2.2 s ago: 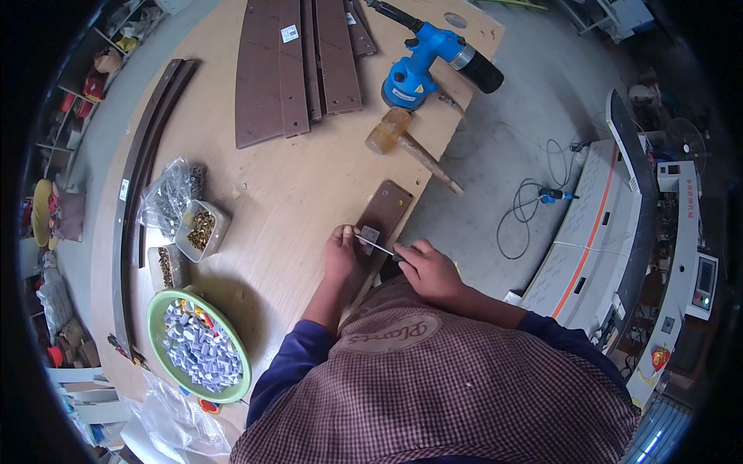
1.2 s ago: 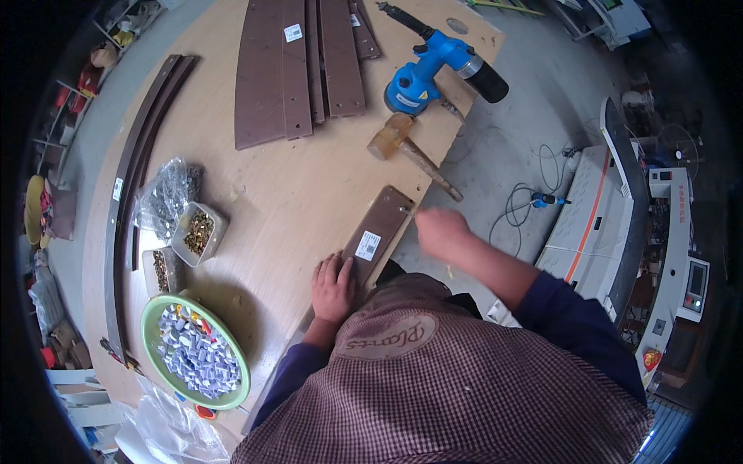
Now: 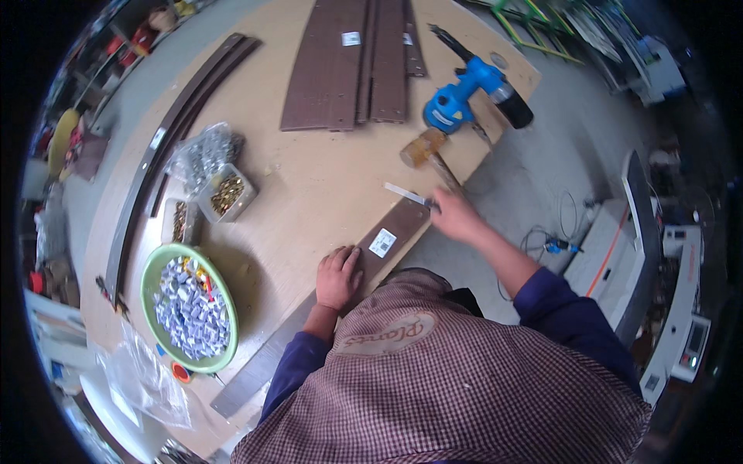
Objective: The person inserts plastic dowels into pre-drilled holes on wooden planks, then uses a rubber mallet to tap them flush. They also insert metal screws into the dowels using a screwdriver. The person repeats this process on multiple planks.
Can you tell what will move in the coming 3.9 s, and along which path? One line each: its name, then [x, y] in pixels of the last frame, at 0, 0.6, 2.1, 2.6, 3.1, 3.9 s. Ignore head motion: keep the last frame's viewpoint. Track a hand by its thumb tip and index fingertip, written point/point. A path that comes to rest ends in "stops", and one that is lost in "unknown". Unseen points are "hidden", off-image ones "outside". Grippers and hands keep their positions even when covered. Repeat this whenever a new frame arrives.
long brown wooden plank: [362, 269] [337, 285] [330, 302] [315, 310] [266, 346] [272, 348]
black-handled screwdriver: [416, 197] [446, 187] hidden [341, 204] [293, 245] [293, 245]
wooden-handled rubber mallet: [434, 159] [434, 159] [401, 165] [304, 205] [304, 212] [304, 212]
left hand: [361, 275]/[356, 250] [327, 333]/[290, 311] [368, 286]/[344, 257] [327, 318]/[296, 290] [289, 303]/[278, 290] [182, 342]/[183, 339]
right hand: [432, 211]/[434, 201] [437, 196]/[434, 190] [445, 191]/[449, 181] [351, 201]/[348, 190] [314, 272]/[302, 256] [329, 323]/[303, 299]

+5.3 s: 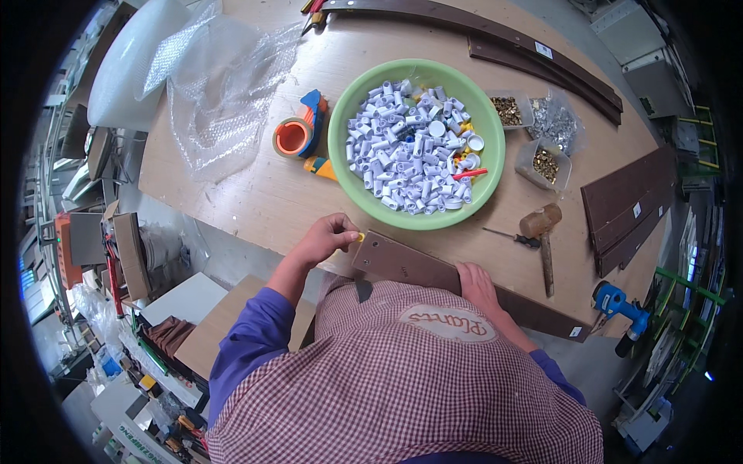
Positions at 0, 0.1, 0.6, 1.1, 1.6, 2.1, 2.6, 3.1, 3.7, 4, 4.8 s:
long brown wooden plank: [455, 282] [457, 282] [455, 279] [429, 272] [425, 272] [431, 279] [422, 279] [430, 278] [435, 273] [438, 276] [401, 279]
small yellow plastic dowel: [360, 237] [364, 237] [368, 242] [368, 247] [364, 241] [353, 259] [354, 275] [336, 256] [336, 253] [335, 257] [344, 271]
left hand: [358, 234]/[352, 234] [364, 236]/[359, 235] [367, 241]/[367, 241] [366, 246]/[361, 243] [365, 242]/[363, 242] [349, 256]/[351, 255] [351, 271]/[346, 269] [338, 254]/[334, 252] [324, 241]/[336, 242] [329, 259]/[332, 254] [337, 268]/[337, 268]
right hand: [460, 287]/[459, 263] [454, 286]/[459, 266] [451, 278]/[468, 275] [424, 277]/[446, 272] [419, 270]/[439, 267] [418, 261]/[431, 261] [416, 269]/[434, 269] [408, 256]/[423, 259] [415, 246]/[426, 251] [410, 248]/[420, 253] [403, 295]/[397, 257]

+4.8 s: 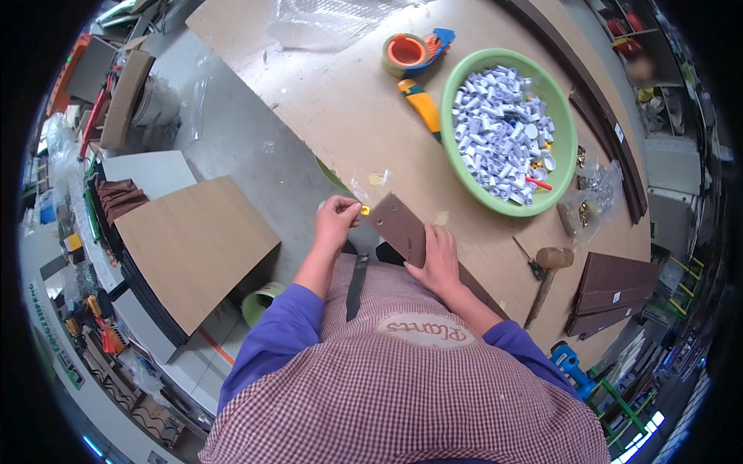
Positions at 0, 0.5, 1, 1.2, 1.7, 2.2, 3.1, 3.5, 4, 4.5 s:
long brown wooden plank: [418, 246] [420, 249] [418, 249] [414, 249] [412, 248] [423, 252] [447, 275] [469, 273] [486, 296] [464, 259]
small yellow plastic dowel: [363, 210] [368, 219] [365, 214] [360, 213] [356, 212] [357, 209] [358, 206] [374, 184] [383, 224] [390, 238]
left hand: [359, 203]/[357, 202] [368, 212]/[364, 209] [366, 213]/[362, 207] [370, 217]/[358, 204] [368, 219]/[350, 204] [370, 216]/[352, 202] [368, 209]/[355, 198] [360, 174]/[366, 171] [351, 213]/[409, 213] [396, 225]/[401, 230]
right hand: [410, 263]/[428, 222] [413, 269]/[429, 229] [411, 267]/[427, 229] [409, 266]/[425, 226] [405, 266]/[422, 227] [430, 261]/[452, 231] [447, 297]/[468, 257] [459, 288]/[491, 258] [475, 321]/[519, 290] [445, 283]/[495, 240]

